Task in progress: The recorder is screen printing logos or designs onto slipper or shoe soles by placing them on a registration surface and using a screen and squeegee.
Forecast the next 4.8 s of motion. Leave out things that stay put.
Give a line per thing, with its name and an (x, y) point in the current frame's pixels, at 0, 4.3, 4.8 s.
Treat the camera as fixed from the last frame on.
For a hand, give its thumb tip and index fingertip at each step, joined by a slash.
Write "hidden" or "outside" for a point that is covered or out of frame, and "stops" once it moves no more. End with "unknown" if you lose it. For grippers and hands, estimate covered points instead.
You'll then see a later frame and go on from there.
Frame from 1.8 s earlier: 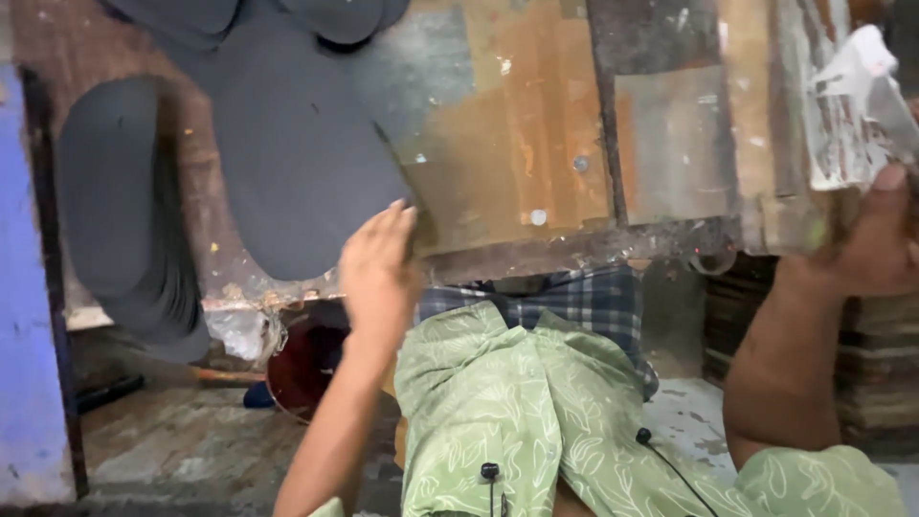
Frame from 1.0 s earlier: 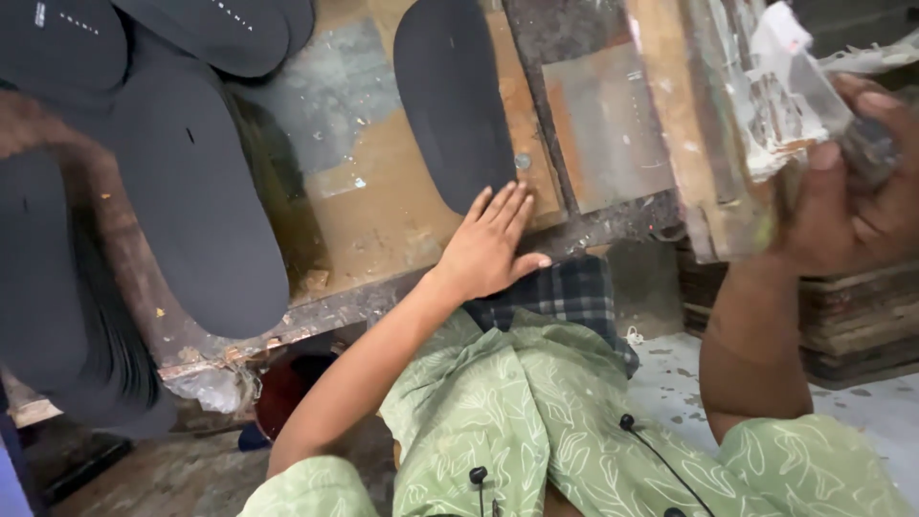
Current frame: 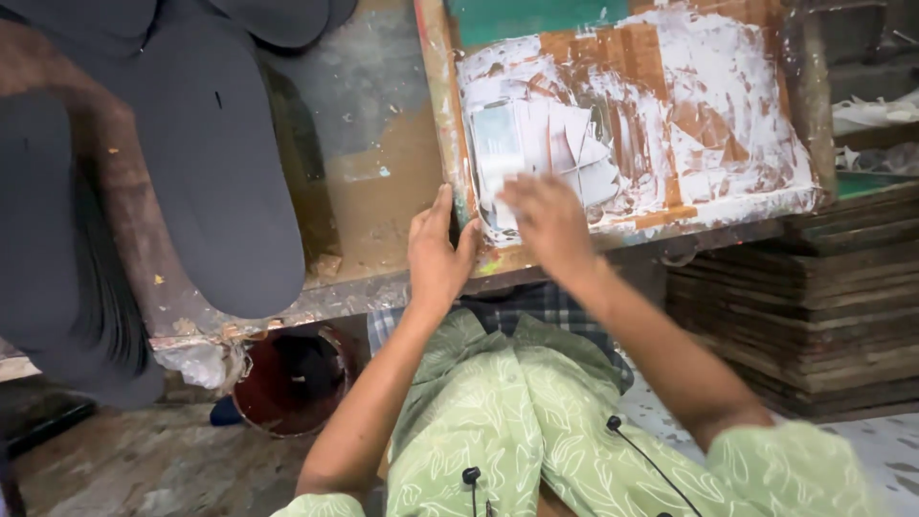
black sole: (220, 169) (328, 137) (497, 93)
left hand: (477, 225)/(444, 188) (409, 246)/(413, 206) (577, 212)/(553, 149)

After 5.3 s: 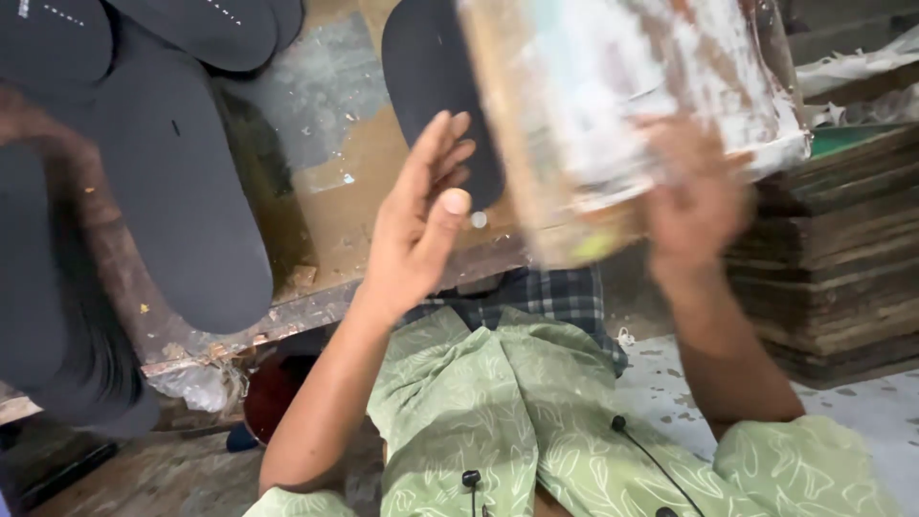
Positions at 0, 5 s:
black sole: (187, 187) (450, 102)
left hand: (473, 196)/(448, 127) (500, 209)/(509, 171)

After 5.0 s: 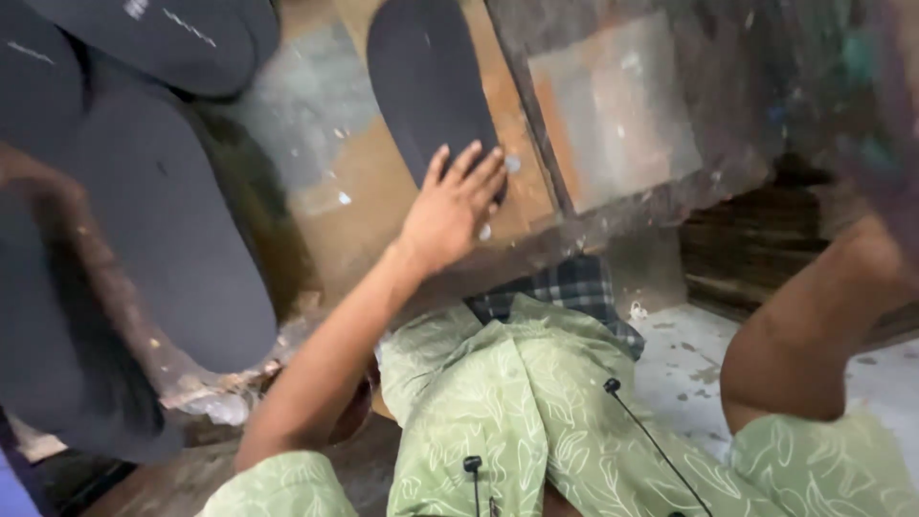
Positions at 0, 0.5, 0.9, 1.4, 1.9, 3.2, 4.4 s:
wooden screen printing frame: hidden hidden (645, 64) (563, 43) (540, 44) outside (784, 89)
small ink-covered squeegee: hidden hidden (709, 146) (452, 137) (457, 222) hidden (879, 54)
black sole: (434, 93) (424, 84) (399, 91) hidden hidden hidden hidden
black sole: (179, 230) (179, 230) (179, 230) (179, 230) (179, 230) (111, 195) (427, 79)
left hand: (492, 206)/(500, 165) (481, 195)/(495, 155) (446, 206)/(422, 115) (421, 208)/(375, 172) (410, 214)/(369, 175) (271, 293)/(166, 275) (537, 231)/(504, 150)

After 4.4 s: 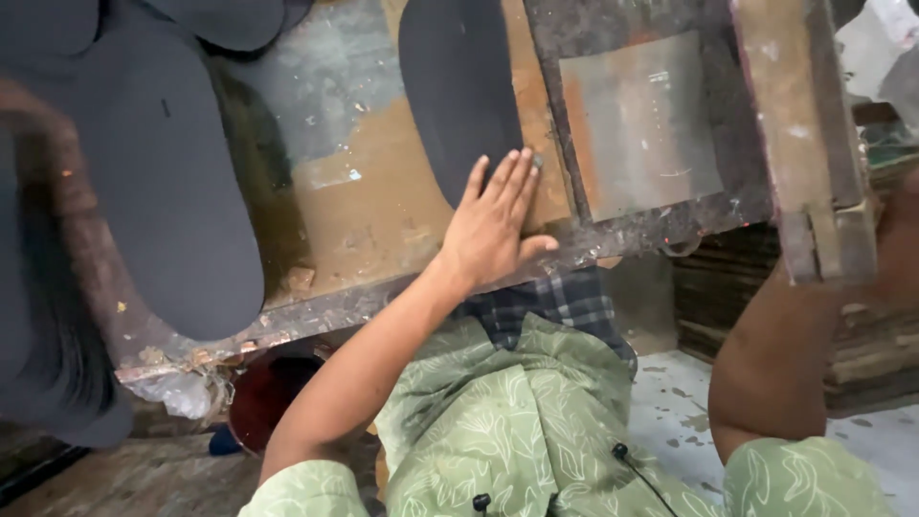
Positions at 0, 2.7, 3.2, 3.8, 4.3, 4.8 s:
wooden screen printing frame: (804, 101) hidden hidden hidden (875, 9) (907, 103)
black sole: (462, 93) (473, 85) (455, 73) hidden hidden hidden
black sole: (172, 180) (172, 180) (172, 180) (172, 180) (315, 141) (470, 79)
left hand: (556, 241)/(528, 164) (411, 175)/(396, 155) (413, 73)/(401, 63) (134, 94)/outside (415, 253)/(417, 210) (558, 235)/(535, 156)
right hand: (834, 186)/(845, 140) (817, 192)/(823, 172) unknown

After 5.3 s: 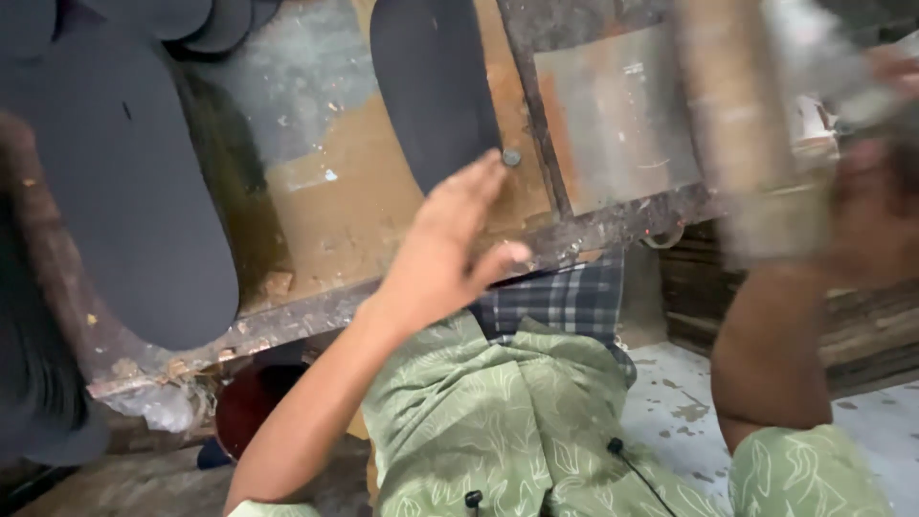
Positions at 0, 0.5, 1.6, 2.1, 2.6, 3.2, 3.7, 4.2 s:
wooden screen printing frame: (761, 86) (571, 78) (683, 72) (716, 84) (750, 96) (786, 110) (582, 73) (576, 69)
small ink-covered squeegee: (840, 72) (489, 188) (780, 100) (809, 91) (839, 81) (873, 70) (537, 224) (466, 139)
black sole: (437, 89) hidden (437, 102) (115, 60) hidden hidden hidden hidden
black sole: (139, 187) (139, 187) (139, 187) (139, 187) (348, 158) (453, 104) hidden hidden
left hand: (522, 254)/(500, 167) (439, 227)/(403, 190) (405, 101)/(387, 100) (69, 114)/outside (437, 248)/(428, 201) (554, 253)/(524, 175) (442, 201)/(405, 165) (442, 226)/(395, 184)
right hand: (801, 170)/(815, 133) (500, 200)/(477, 180) (791, 195)/(820, 176) unknown

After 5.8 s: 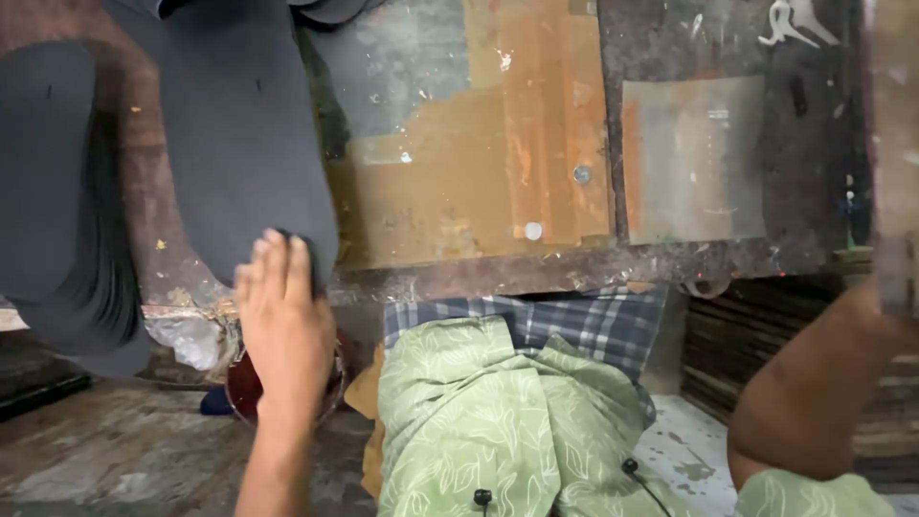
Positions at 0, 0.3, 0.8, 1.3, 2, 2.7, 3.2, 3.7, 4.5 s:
wooden screen printing frame: (896, 129) (884, 153) (861, 195) (669, 118) (648, 116) (874, 139) hidden hidden (808, 149)
small ink-covered squeegee: hidden hidden outside (600, 255) (529, 244) outside hidden hidden (899, 194)
black sole: (251, 151) (479, 155) (532, 129) hidden hidden (530, 114) hidden hidden hidden
black sole: hidden (234, 152) (234, 152) (234, 152) (234, 152) (234, 152) (234, 152) (427, 159) (559, 111)
left hand: (320, 286)/(291, 233) (529, 255)/(524, 202) (605, 286)/(586, 209) (508, 216)/(477, 180) (495, 249)/(463, 201) (501, 96)/(485, 95) (307, 46)/(251, 17) (501, 264)/(502, 217) (600, 285)/(587, 199)

